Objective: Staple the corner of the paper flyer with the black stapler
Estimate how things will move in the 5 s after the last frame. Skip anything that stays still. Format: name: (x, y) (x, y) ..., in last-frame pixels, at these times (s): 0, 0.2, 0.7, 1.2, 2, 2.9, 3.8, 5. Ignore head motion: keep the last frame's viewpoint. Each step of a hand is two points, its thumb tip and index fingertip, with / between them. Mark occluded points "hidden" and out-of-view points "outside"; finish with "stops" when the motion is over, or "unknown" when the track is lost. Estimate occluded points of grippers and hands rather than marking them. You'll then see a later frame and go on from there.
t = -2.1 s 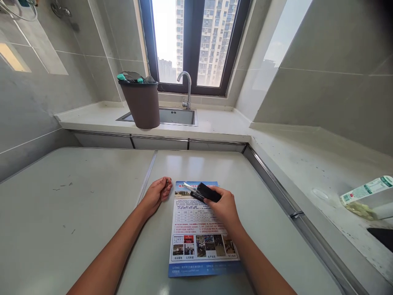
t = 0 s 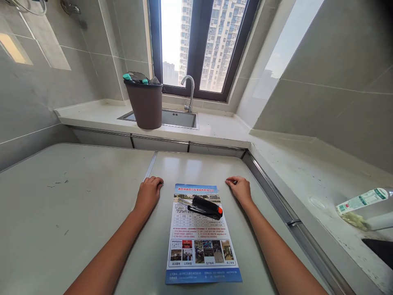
black stapler: (206, 208) (206, 208) (206, 208) (203, 205) (203, 206) (203, 204) (215, 186) (216, 202)
blue and white paper flyer: (200, 230) (200, 230) (198, 230) (200, 228) (200, 228) (199, 228) (195, 229) (190, 225)
small strip of staples: hidden hidden hidden (183, 189) (190, 199) hidden hidden hidden
left hand: (160, 184)/(163, 184) (161, 184)/(164, 184) (176, 187)/(179, 186) (180, 190)/(183, 191) (184, 202)/(187, 199) (181, 208)/(182, 201) (179, 192)/(181, 187) (170, 184)/(177, 187)
right hand: (226, 180)/(226, 181) (227, 179)/(227, 178) (213, 192)/(210, 196) (206, 202)/(203, 200) (206, 201)/(202, 201) (205, 210)/(201, 202) (219, 186)/(216, 180) (218, 193)/(221, 203)

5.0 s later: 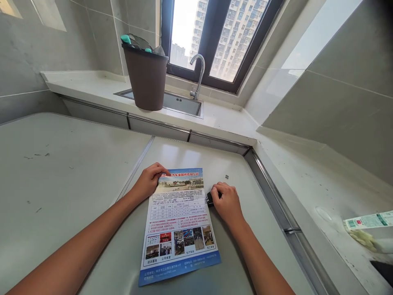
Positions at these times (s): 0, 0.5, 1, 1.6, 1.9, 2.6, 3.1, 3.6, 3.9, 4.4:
black stapler: (211, 197) (210, 198) (210, 198) (204, 197) (201, 200) (198, 200) (205, 202) (218, 187) (218, 184) (212, 181)
right hand: (215, 188)/(217, 200) (215, 188)/(215, 200) (214, 188)/(214, 200) (203, 189)/(204, 197) (200, 190)/(203, 200) (196, 194)/(196, 201) (199, 205)/(203, 202) (216, 190)/(222, 190) (222, 190)/(221, 182) (212, 185)/(211, 174)

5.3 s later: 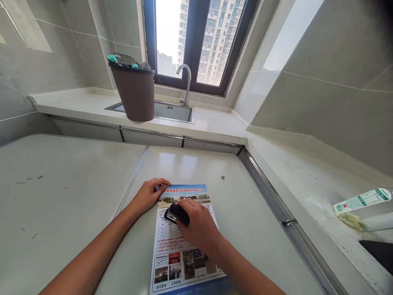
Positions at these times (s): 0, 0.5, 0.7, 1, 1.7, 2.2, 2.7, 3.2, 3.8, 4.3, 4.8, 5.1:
black stapler: (177, 215) (205, 209) (214, 209) (219, 207) (217, 214) (217, 214) (150, 205) (147, 206) (147, 206) (147, 206) (145, 203) (167, 205)
blue and white paper flyer: (187, 236) (215, 233) (223, 231) (226, 230) (220, 232) (220, 232) (151, 223) (146, 224) (146, 224) (146, 224) (149, 225) (172, 226)
left hand: (167, 185)/(171, 186) (166, 183)/(170, 185) (166, 183)/(170, 186) (166, 183)/(170, 186) (165, 183)/(169, 186) (142, 171)/(140, 183) (101, 166)/(104, 186) (103, 165)/(107, 185) (108, 168)/(109, 185) (110, 169)/(110, 185) (113, 169)/(111, 185) (120, 170)/(114, 185)
right hand: (183, 219)/(179, 213) (210, 216)/(209, 214) (218, 216)/(215, 213) (215, 213)/(217, 209) (218, 185)/(217, 178) (208, 187)/(203, 181) (161, 185)/(151, 174) (185, 177)/(185, 185) (230, 184)/(228, 190) (203, 183)/(205, 192) (148, 214)/(144, 204) (172, 216)/(170, 210)

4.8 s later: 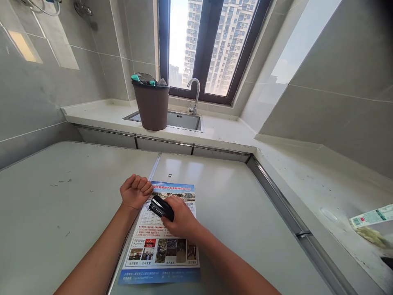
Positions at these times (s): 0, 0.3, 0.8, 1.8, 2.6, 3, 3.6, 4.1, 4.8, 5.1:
black stapler: (162, 208) (182, 211) (202, 211) (207, 204) (208, 204) (207, 204) (207, 204) (207, 203) (202, 207) (204, 205)
blue and white paper flyer: (166, 229) (187, 232) (208, 235) stops
left hand: (136, 176)/(133, 190) (143, 177)/(136, 190) (175, 190)/(162, 202) (192, 212)/(194, 203) (191, 209)/(193, 202) (191, 209)/(193, 203) (182, 185)/(188, 189) (178, 182)/(185, 188) (183, 192)/(191, 195) (185, 196)/(191, 193)
right hand: (165, 219)/(162, 209) (188, 222)/(185, 216) (207, 216)/(203, 203) (223, 194)/(221, 194) (223, 199)/(228, 200) (224, 202)/(229, 200) (223, 203)/(232, 201) (212, 204)/(215, 198) (212, 209)/(203, 209) (214, 208)/(205, 207)

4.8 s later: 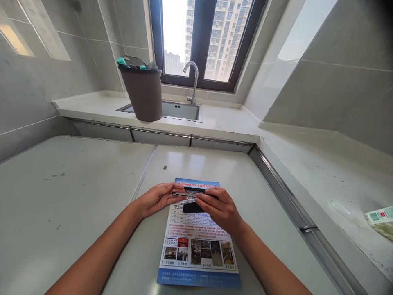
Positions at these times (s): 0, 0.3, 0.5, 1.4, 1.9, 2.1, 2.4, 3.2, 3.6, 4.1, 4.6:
black stapler: (196, 199) (198, 197) (199, 196) (204, 192) stops
left hand: (175, 185)/(184, 187) (176, 189)/(184, 186) (178, 191)/(185, 185) (185, 199)/(191, 194) (189, 208)/(197, 198) (189, 208)/(197, 198) (173, 180)/(173, 180) (164, 180)/(166, 172) (163, 180)/(169, 171) (163, 178)/(166, 179) (174, 181)/(176, 184)
right hand: (205, 202)/(195, 202) (207, 201)/(197, 200) (210, 198)/(197, 198) (207, 197)/(204, 188) (191, 215)/(184, 210) (194, 213)/(185, 208) (223, 186)/(218, 179) (232, 184)/(227, 176) (237, 187)/(228, 185) (227, 182)/(222, 179) (208, 196)/(204, 185)

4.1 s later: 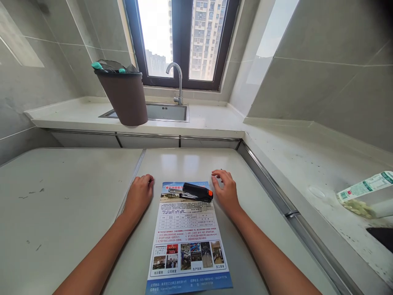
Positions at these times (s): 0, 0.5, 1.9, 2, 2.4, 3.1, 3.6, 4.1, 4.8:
black stapler: (196, 193) (195, 193) (195, 195) (194, 195) (195, 194) (187, 207) (213, 178) (212, 185) (199, 201)
blue and white paper flyer: (187, 232) (187, 232) (190, 237) (190, 236) (190, 236) (197, 240) (192, 238) (179, 222) (178, 226)
left hand: (152, 182)/(155, 183) (162, 184)/(165, 187) (174, 197)/(178, 195) (174, 197)/(178, 195) (172, 199)/(176, 197) (179, 208)/(179, 201) (170, 192)/(172, 192) (158, 180)/(159, 182) (160, 182)/(163, 183)
right hand: (214, 179)/(211, 177) (197, 195)/(192, 185) (195, 198)/(190, 188) (196, 198)/(190, 188) (196, 198)/(191, 189) (186, 212)/(181, 199) (218, 178)/(213, 168) (212, 184)/(206, 179) (195, 192)/(198, 204)

